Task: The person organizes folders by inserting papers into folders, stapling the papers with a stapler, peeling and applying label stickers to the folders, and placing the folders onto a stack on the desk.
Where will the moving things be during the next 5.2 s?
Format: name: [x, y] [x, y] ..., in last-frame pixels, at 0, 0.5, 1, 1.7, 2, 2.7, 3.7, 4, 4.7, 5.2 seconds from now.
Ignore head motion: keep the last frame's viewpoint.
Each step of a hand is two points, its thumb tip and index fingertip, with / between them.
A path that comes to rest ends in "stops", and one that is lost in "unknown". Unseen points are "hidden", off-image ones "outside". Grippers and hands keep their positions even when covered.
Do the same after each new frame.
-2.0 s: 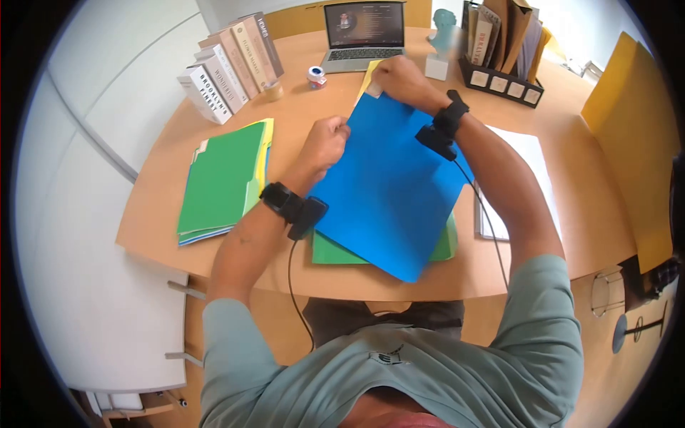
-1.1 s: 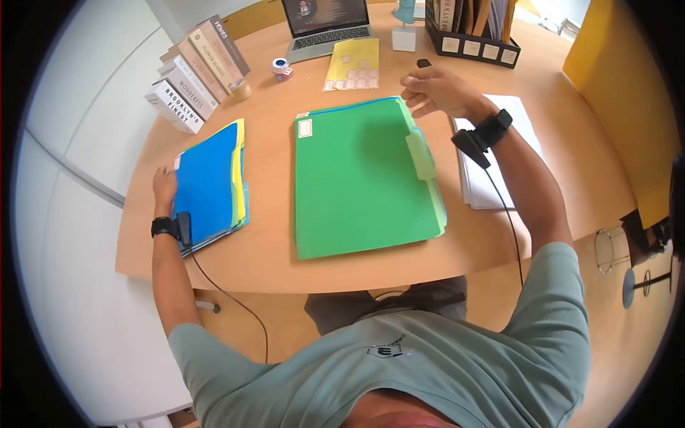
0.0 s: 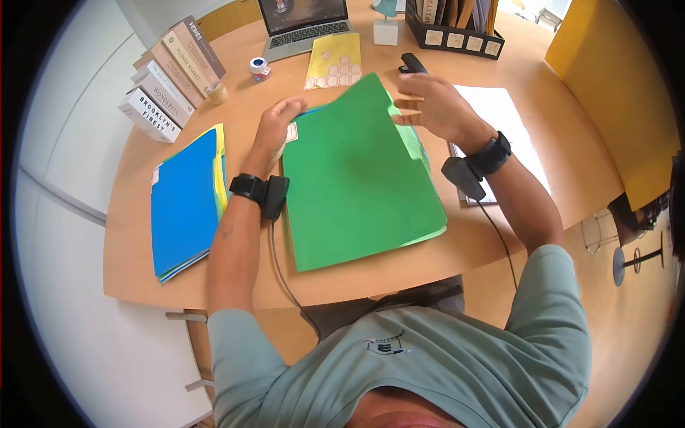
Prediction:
green folder: [359, 180] [291, 192] [294, 192] [293, 194] [292, 192] [273, 199] [268, 203] [270, 199] stops
white paper sheet: [501, 134] [501, 134] [489, 141] [506, 110] [459, 98] [356, 172] [351, 177] [356, 179] [361, 185] [361, 185]
black stapler: [412, 65] [412, 65] [412, 65] [412, 65] [412, 65] [412, 65] [412, 65] [412, 65] [364, 67] [333, 98]
left hand: [297, 103]/[305, 101] [251, 113]/[273, 100] [247, 119]/[266, 108] [247, 120]/[266, 110] [247, 119]/[265, 109] [249, 117]/[267, 107] [247, 117]/[267, 105] [250, 115]/[266, 105] [239, 110]/[251, 95] [247, 111]/[266, 103]
right hand: [405, 76]/[396, 82] [386, 105]/[375, 88] [513, 126]/[522, 122] [547, 88]/[545, 91] [478, 59]/[477, 65] [395, 115]/[403, 121] [391, 125]/[403, 132] [398, 117]/[409, 115] [367, 74]/[366, 63] [349, 96]/[333, 98]

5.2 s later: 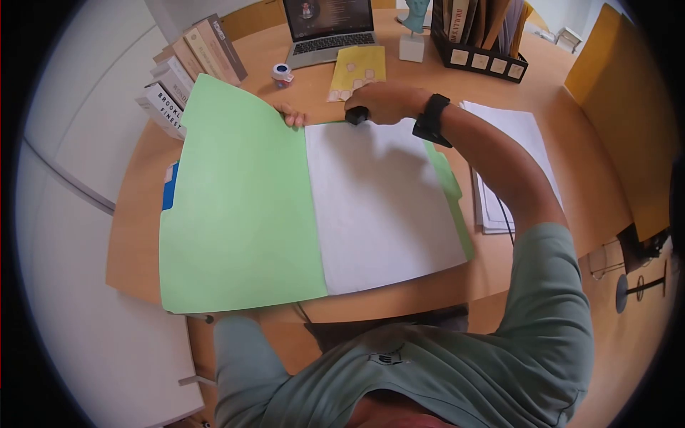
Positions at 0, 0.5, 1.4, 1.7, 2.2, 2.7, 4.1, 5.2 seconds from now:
green folder: [280, 209] [279, 205] [374, 192] [372, 198] [366, 199] [369, 196] [364, 202] [360, 191]
black stapler: [358, 113] [351, 123] [432, 113] [430, 95] stops
left hand: [268, 118]/[288, 111] [273, 118]/[289, 116] [304, 122]/[292, 122] [300, 131]/[294, 129] [299, 120]/[302, 121] [301, 126]/[308, 128] [296, 128]/[303, 121] [301, 132]/[307, 126]
right hand: [372, 112]/[356, 112] [367, 116]/[357, 117] [425, 87]/[425, 86] [398, 79]/[400, 79] [353, 119]/[354, 113] [357, 89]/[363, 90] [298, 118]/[303, 112] [365, 95]/[366, 95]

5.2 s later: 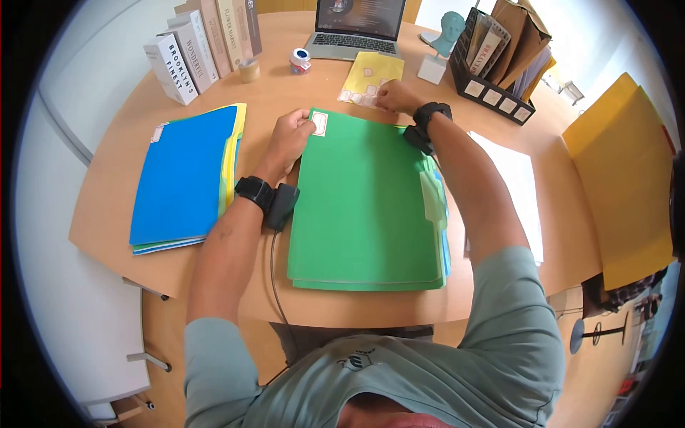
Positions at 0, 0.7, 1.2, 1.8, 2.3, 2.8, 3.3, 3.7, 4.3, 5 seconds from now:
green folder: [367, 199] [369, 203] [366, 202] [370, 190] [251, 191] [184, 173] [181, 180] stops
green folder: [297, 264] [297, 264] [297, 264] [297, 264] [297, 264] [297, 264] [376, 210] [392, 217] [328, 207] [312, 201]
white paper sheet: [514, 187] [514, 187] [514, 187] [514, 187] [514, 187] [514, 187] [514, 187] [514, 187] [514, 187] [499, 198]
left hand: [314, 125]/[321, 120] [314, 124]/[320, 120] [313, 124]/[319, 118] [322, 108]/[326, 101] [183, 131]/[190, 136] [135, 137]/[133, 140] [363, 135]/[355, 121] [367, 148]/[359, 127] [330, 108]/[342, 112] [287, 107]/[300, 105]
right hand: [380, 104]/[380, 103] [374, 106]/[381, 103] [376, 105]/[384, 105] [394, 100]/[395, 100] [452, 108]/[451, 106] [510, 166]/[501, 164] [507, 168]/[494, 166] [462, 165]/[449, 160] [388, 138]/[358, 129] [525, 193]/[534, 193]

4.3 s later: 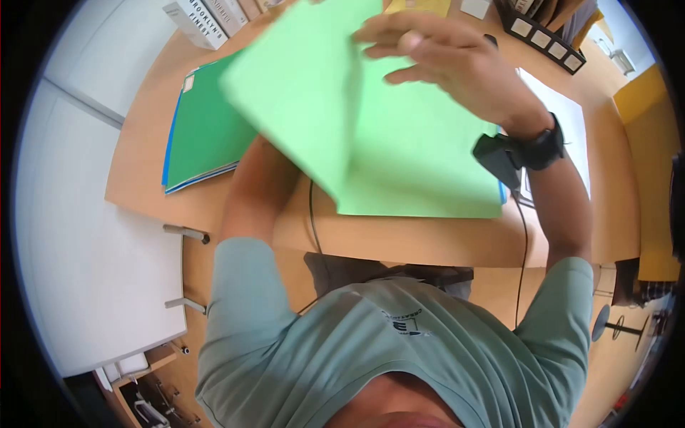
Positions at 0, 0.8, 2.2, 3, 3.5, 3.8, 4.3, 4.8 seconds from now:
green folder: [359, 123] [363, 125] [315, 120] [322, 121] [334, 110] [330, 111] stops
white paper sheet: [557, 134] [550, 145] [429, 130] [427, 134] stops
black stapler: [490, 43] [490, 43] [490, 43] [490, 43] [491, 58] [496, 60] [431, 26] [411, 39]
left hand: [362, 31]/[376, 35] [318, 36]/[331, 33] [319, 34]/[336, 32] [324, 35]/[340, 33] [326, 36]/[342, 36] [326, 33]/[343, 34] [325, 25]/[341, 25] [324, 24]/[340, 24]
right hand: [415, 37]/[383, 34] [576, 143]/[585, 147] [480, 89]/[485, 102] [489, 89]/[493, 93] [494, 49]/[507, 61] [498, 54]/[510, 59] [450, 27]/[435, 14] [432, 41]/[409, 35]

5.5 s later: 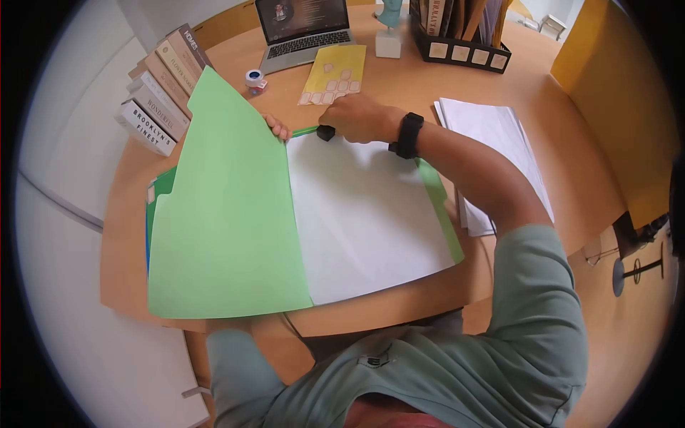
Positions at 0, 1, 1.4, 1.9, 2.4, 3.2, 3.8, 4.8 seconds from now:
green folder: [265, 219] [254, 221] [361, 198] [361, 209] [351, 208] [321, 222] [350, 238] [150, 243]
black stapler: [326, 132] [411, 96] [415, 89] stops
left hand: [252, 123]/[267, 122] [251, 122]/[265, 126] [288, 118]/[289, 121] [290, 142]/[265, 136] [279, 152]/[272, 149] [264, 133]/[268, 133] [301, 162]/[304, 166] [198, 157]/[201, 156]
right hand: [344, 129]/[335, 125] [390, 65]/[392, 65] [384, 59]/[384, 58] [340, 95]/[347, 95] [345, 96]/[348, 96] [275, 138]/[274, 131] [314, 89]/[313, 87] [419, 108]/[408, 111]

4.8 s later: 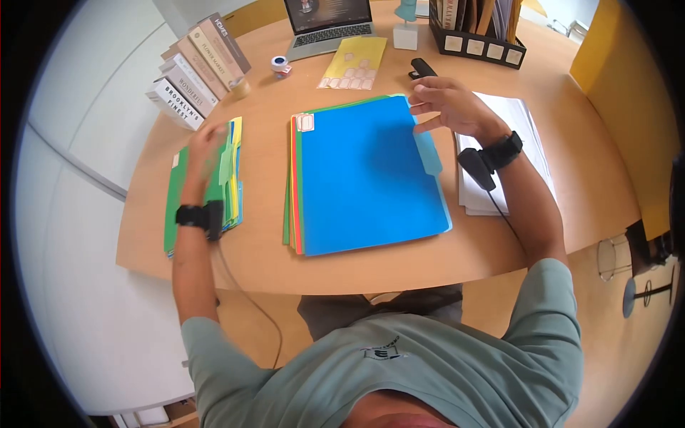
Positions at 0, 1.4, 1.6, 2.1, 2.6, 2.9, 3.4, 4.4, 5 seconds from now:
blue folder: [369, 177] [304, 185] [303, 186] [302, 191] [295, 189] [279, 191] stops
white paper sheet: [508, 144] [497, 153] [504, 147] [510, 83] [375, 133] [372, 172] [373, 173] [368, 179] [368, 182]
left hand: [222, 127]/[225, 127] [273, 109]/[286, 108] [273, 108]/[286, 107] [270, 112]/[287, 112] [269, 106]/[285, 109] [271, 104]/[288, 107] [272, 99]/[289, 102] [271, 97]/[288, 101] [275, 91]/[292, 95]
right hand: [419, 89]/[411, 93] [524, 136]/[537, 135] [535, 129]/[543, 130] [559, 54]/[555, 63] [400, 112]/[412, 116] [396, 121]/[406, 126] [401, 123]/[413, 130] [402, 129]/[411, 132] [412, 73]/[420, 70]

